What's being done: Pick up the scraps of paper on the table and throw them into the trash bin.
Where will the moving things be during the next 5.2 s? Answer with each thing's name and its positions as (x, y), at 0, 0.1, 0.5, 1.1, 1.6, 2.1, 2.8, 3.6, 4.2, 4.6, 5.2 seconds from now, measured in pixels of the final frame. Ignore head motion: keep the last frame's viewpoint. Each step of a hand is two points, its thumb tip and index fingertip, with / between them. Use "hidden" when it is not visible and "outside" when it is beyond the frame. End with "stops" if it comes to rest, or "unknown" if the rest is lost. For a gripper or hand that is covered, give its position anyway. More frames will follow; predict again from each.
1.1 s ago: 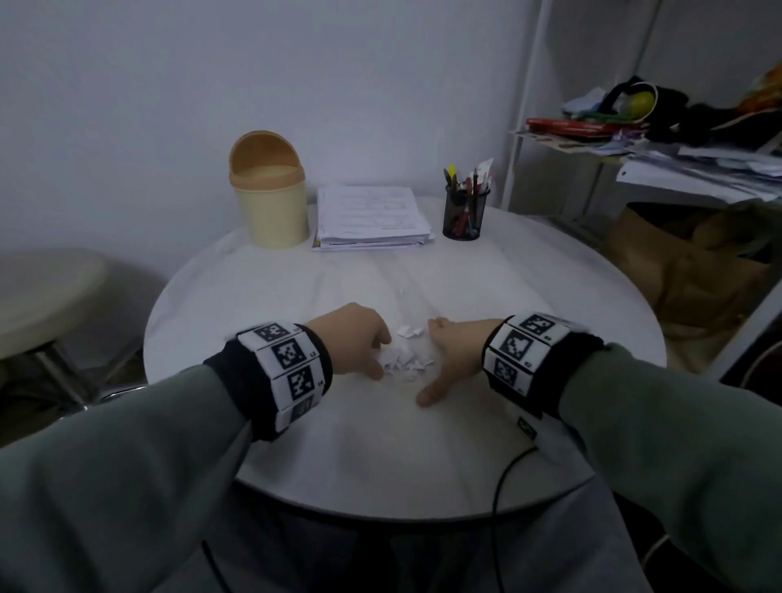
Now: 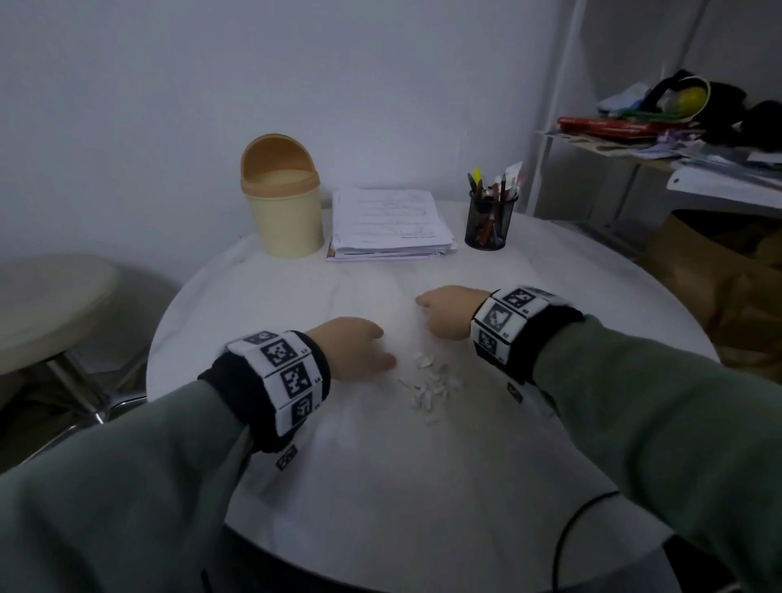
bunch of white paper scraps: hidden hidden hidden (397, 380) (386, 398) (361, 313) (278, 170) (271, 172) hidden hidden hidden
bunch of white paper scraps: (431, 383) (431, 383) (427, 388) (419, 381) (418, 391) (421, 306) (327, 169) (295, 179) hidden hidden hidden
left hand: (396, 356)/(381, 328) (401, 360)/(384, 354) (387, 386)/(395, 360) (401, 412)/(412, 366) (380, 396)/(387, 387) (365, 317)/(368, 317) (279, 168)/(284, 171) (275, 172)/(272, 168) (272, 176)/(276, 175) (267, 171)/(271, 166) (333, 176)/(328, 176)
right hand: (433, 315)/(422, 305) (429, 318)/(426, 323) (443, 376)/(424, 369) (411, 414)/(427, 382) (428, 394)/(420, 382) (420, 319)/(420, 314) (322, 173)/(330, 173) (291, 179)/(293, 175) (295, 177)/(290, 167) (292, 175)/(283, 171) (331, 139)/(338, 140)

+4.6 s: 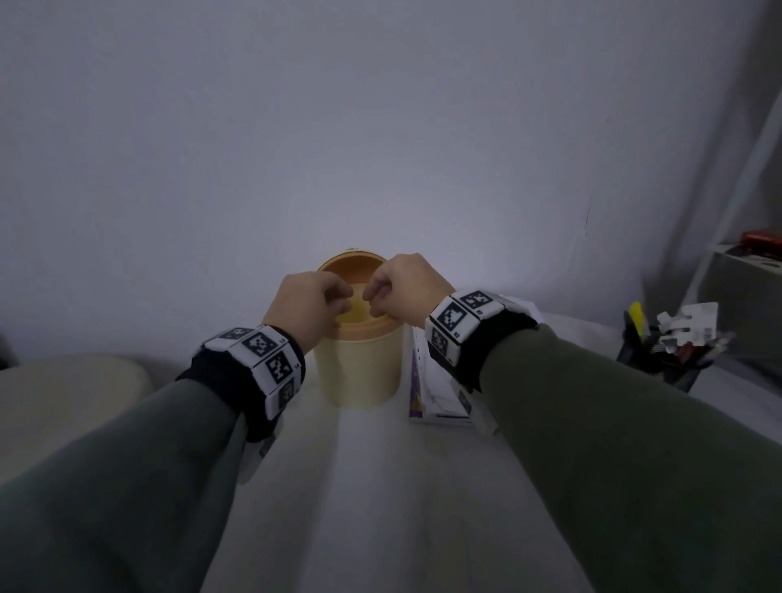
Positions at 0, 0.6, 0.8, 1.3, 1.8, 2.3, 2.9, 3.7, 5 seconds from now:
left hand: (345, 299)/(350, 290) (474, 371)/(466, 372) (553, 587)/(534, 532) outside outside outside outside outside outside
right hand: (377, 306)/(366, 298) (476, 309)/(480, 304) (582, 482)/(577, 459) outside outside outside outside outside outside

